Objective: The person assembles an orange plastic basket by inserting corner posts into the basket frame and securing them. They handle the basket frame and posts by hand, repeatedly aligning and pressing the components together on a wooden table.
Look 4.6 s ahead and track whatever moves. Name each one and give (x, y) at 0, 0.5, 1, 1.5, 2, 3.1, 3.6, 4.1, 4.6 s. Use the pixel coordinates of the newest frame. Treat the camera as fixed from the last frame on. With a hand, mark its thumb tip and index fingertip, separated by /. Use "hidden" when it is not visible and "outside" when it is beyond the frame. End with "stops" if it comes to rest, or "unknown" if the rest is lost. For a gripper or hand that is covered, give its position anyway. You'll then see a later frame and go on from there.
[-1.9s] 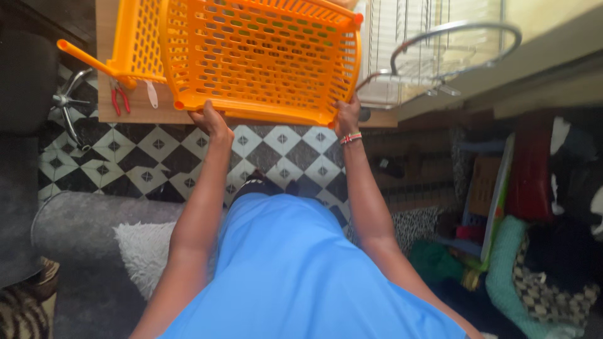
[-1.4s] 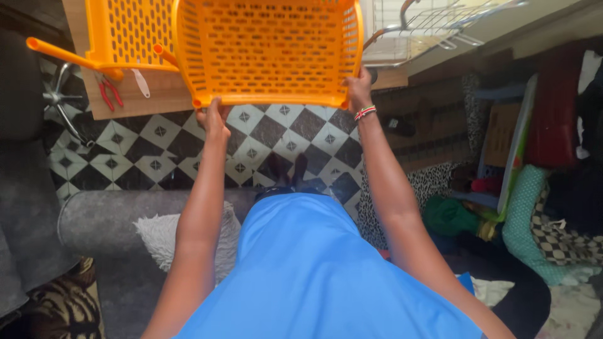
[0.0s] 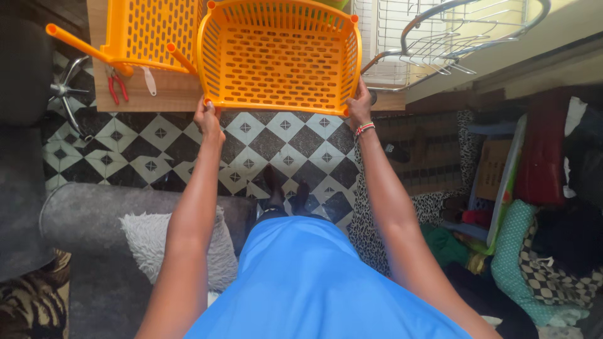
orange perforated plastic basket: (279, 60) (283, 53) (225, 65) (142, 169) (114, 224) (255, 38) (283, 45) (283, 51) (286, 50)
left hand: (209, 101)/(207, 91) (215, 98)/(211, 86) (176, 158)/(169, 148) (138, 271)/(140, 257) (147, 322)/(143, 303) (188, 96)/(181, 86) (218, 76)/(217, 67) (221, 77)/(218, 73) (223, 76)/(218, 69)
right hand: (347, 100)/(353, 71) (348, 97)/(358, 71) (317, 86)/(324, 64) (256, 129)/(250, 104) (239, 157)/(214, 136) (340, 92)/(344, 77) (348, 86)/(349, 75) (347, 81)/(351, 68) (347, 80)/(352, 70)

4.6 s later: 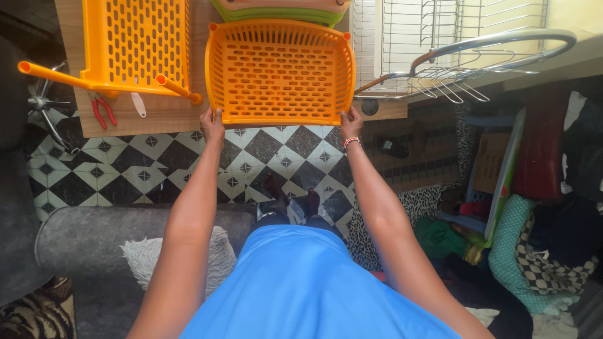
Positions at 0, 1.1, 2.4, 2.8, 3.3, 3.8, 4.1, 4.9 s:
orange perforated plastic basket: (280, 75) (298, 64) stops
orange plastic corner post: (177, 89) (177, 89) (148, 65) (153, 63) (236, 34) (259, 42) (259, 44) (254, 58)
left hand: (220, 107)/(215, 100) (173, 113)/(169, 102) (166, 77)/(165, 70) (159, 74)/(154, 57) (234, 72)/(226, 62) (260, 72)/(255, 69) (257, 75)/(252, 69) (139, 91)/(136, 83)
right hand: (341, 107)/(345, 97) (226, 94)/(215, 82) (140, 62)/(156, 73) (172, 15)/(180, 33) (243, 29)/(242, 19) (263, 76)/(260, 62) (262, 77)/(257, 63) (160, 78)/(148, 70)

